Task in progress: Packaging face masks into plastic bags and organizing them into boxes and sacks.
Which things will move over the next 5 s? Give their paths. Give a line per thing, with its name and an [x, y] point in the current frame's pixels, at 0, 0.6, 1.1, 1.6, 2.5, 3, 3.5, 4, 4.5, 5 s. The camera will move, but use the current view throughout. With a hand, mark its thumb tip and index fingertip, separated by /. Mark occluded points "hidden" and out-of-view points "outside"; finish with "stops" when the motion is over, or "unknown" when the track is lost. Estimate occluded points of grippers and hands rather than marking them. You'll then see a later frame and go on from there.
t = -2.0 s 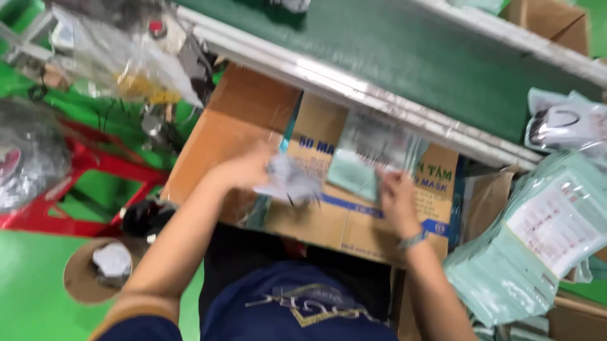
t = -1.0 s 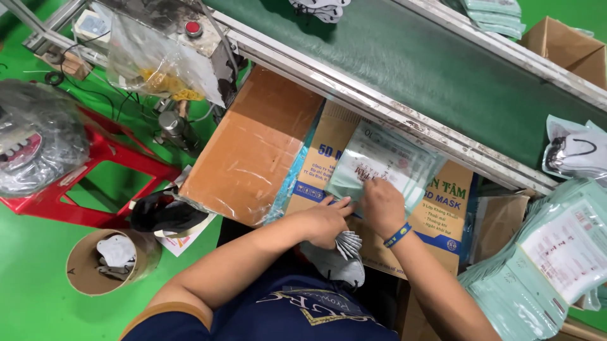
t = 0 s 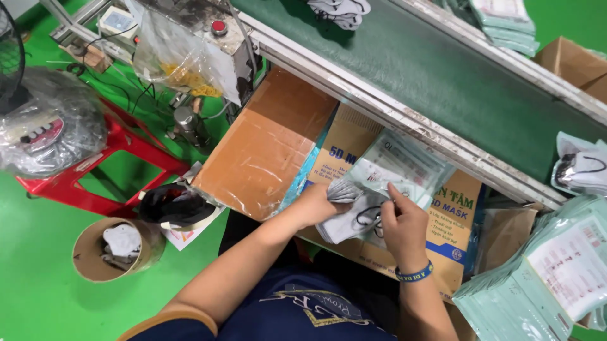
stack of grey face masks: [351, 210] [395, 195] [443, 252] hidden hidden [547, 205] [569, 158] stops
mint green plastic mask bag: [394, 178] [403, 194] [444, 247] hidden hidden [553, 205] [575, 160] stops
stack of grey face masks: [340, 11] [340, 11] [340, 11] [340, 11] [340, 11] [340, 11] [314, 13] [394, 145] [333, 205] [325, 190]
left hand: [351, 209]/[351, 198] [342, 209]/[355, 203] [352, 253]/[348, 236] [360, 246]/[363, 235] [356, 250]/[354, 241] [359, 93]/[363, 53] [324, 24]/[325, 18] [374, 166]/[375, 121] [322, 208]/[331, 171] [307, 220]/[311, 173]
right hand: [386, 201]/[390, 181] [351, 225]/[356, 202] [374, 248]/[373, 239] [388, 251]/[386, 246] [394, 244]/[386, 239] unknown

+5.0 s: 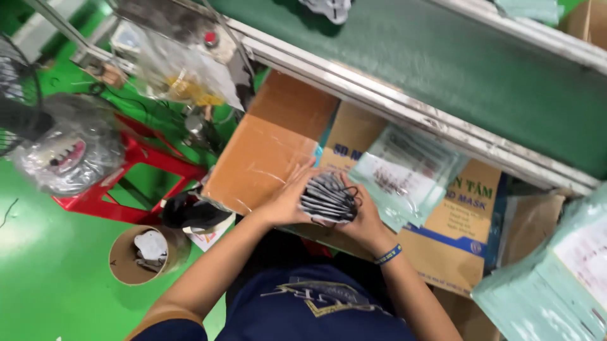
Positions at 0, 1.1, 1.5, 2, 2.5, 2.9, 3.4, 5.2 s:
stack of grey face masks: [328, 198] [356, 252] [355, 255] [349, 203] [383, 210] [373, 265] [377, 253] [600, 139]
mint green plastic mask bag: [403, 175] [400, 173] [397, 174] [410, 207] [381, 212] [373, 260] [375, 247] [591, 134]
stack of grey face masks: [328, 9] [328, 9] [328, 9] [328, 9] [328, 9] hidden hidden [311, 8]
left hand: [323, 224]/[323, 177] [342, 244]/[370, 215] [343, 244]/[361, 233] [353, 205]/[355, 193] [354, 222]/[369, 223] [374, 261]/[371, 256] [368, 240]/[369, 221] [316, 28]/[333, 16]
right hand: [327, 223]/[342, 180] [381, 211]/[385, 214] [381, 188]/[377, 179] [366, 209]/[374, 185] [347, 241]/[346, 218] [373, 251]/[373, 233] [383, 235]/[380, 230] [461, 212]/[464, 211]

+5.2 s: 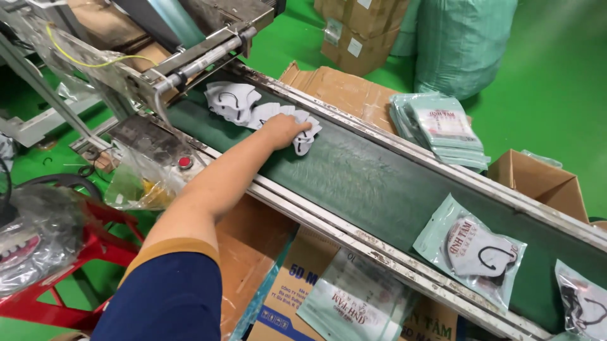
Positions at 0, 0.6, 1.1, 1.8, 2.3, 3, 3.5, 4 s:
stack of grey face masks: [285, 125] [321, 295] outside outside outside outside outside [290, 335]
mint green plastic mask bag: [353, 301] [353, 301] [353, 301] [353, 301] [353, 301] [353, 295] [352, 308] outside
left hand: [291, 137]/[307, 129] [305, 309]/[313, 248] outside/[277, 300] [274, 339]/[281, 311] outside outside outside [300, 334]/[306, 317]
right hand: [434, 330]/[437, 328] [319, 310]/[341, 281] outside/[300, 320] outside/[297, 331] outside [339, 326]/[344, 326] [339, 316]/[335, 304] outside/[319, 321]

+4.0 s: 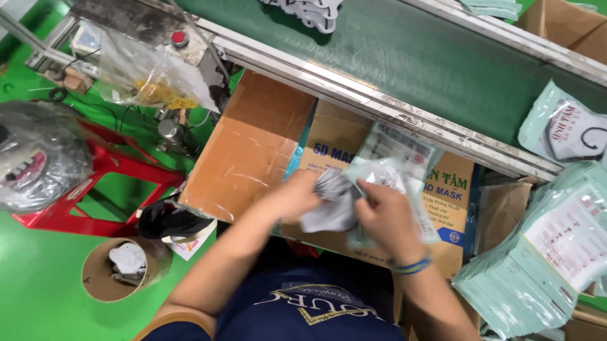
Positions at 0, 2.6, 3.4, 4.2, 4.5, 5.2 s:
stack of grey face masks: [330, 201] [526, 84] stops
mint green plastic mask bag: [391, 197] [519, 78] stops
stack of grey face masks: [308, 12] [293, 10] [342, 182] [322, 196] [332, 224] [344, 226]
mint green plastic mask bag: [403, 150] [403, 150] [403, 150] [403, 150] [403, 150] [396, 164]
left hand: [337, 201]/[340, 189] [296, 19]/[304, 14] [319, 212]/[342, 164] [317, 215]/[313, 177] [318, 216]/[322, 194] [337, 229]/[355, 193]

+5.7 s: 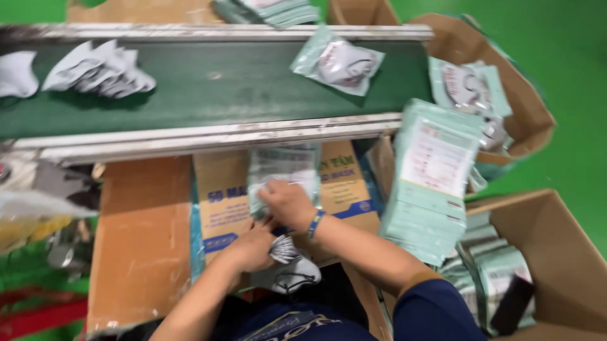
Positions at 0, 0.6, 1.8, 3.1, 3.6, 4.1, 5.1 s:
stack of grey face masks: [287, 267] [223, 220] [216, 305] [313, 178] [340, 102] stops
mint green plastic mask bag: [283, 182] [278, 193] [182, 307] [305, 165] [328, 106] stops
stack of grey face masks: [102, 71] [102, 71] [102, 71] [102, 71] [102, 75] [249, 147] [265, 230]
left hand: [278, 262]/[284, 238] [237, 219]/[231, 203] [261, 259]/[249, 227] [258, 160]/[246, 128] [123, 83]/[119, 73] [221, 184]/[205, 139] [235, 290]/[223, 216]
right hand: [268, 200]/[264, 195] [255, 218]/[250, 195] [286, 245]/[283, 239] [389, 137]/[388, 129] [402, 145]/[412, 133] [254, 186]/[259, 158] [268, 260]/[258, 252]

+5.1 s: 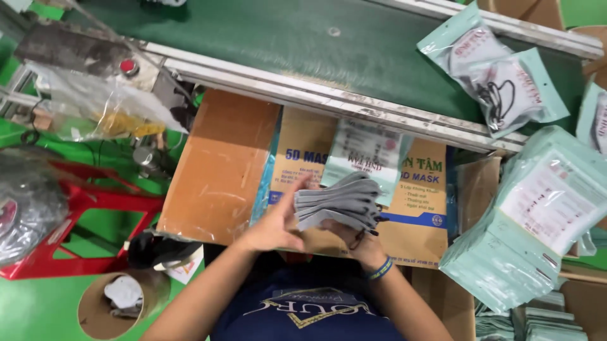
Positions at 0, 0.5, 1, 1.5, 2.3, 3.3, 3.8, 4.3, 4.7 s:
stack of grey face masks: [339, 204] [327, 223] [347, 238] [355, 182] [345, 254] [360, 247] [445, 129] [453, 106] [453, 106]
mint green plastic mask bag: [365, 156] [369, 161] [370, 166] [379, 189] [342, 242] [362, 238] [438, 116] [443, 107] [443, 107]
stack of grey face masks: outside outside outside outside outside outside outside [230, 12] [315, 47]
left hand: [303, 247]/[309, 176] [319, 224]/[334, 187] [333, 233]/[348, 206] [338, 189]/[341, 177] [330, 237]/[330, 215] [343, 233]/[341, 226] [386, 94]/[380, 97] [244, 45]/[257, 16] [312, 61]/[304, 23]
right hand: [326, 230]/[320, 220] [360, 197]/[361, 195] [365, 179]/[359, 173] [332, 210]/[338, 178] [349, 234]/[346, 229] [371, 235]/[369, 227] [527, 234]/[553, 205] [458, 193]/[464, 184] [341, 174]/[358, 140]

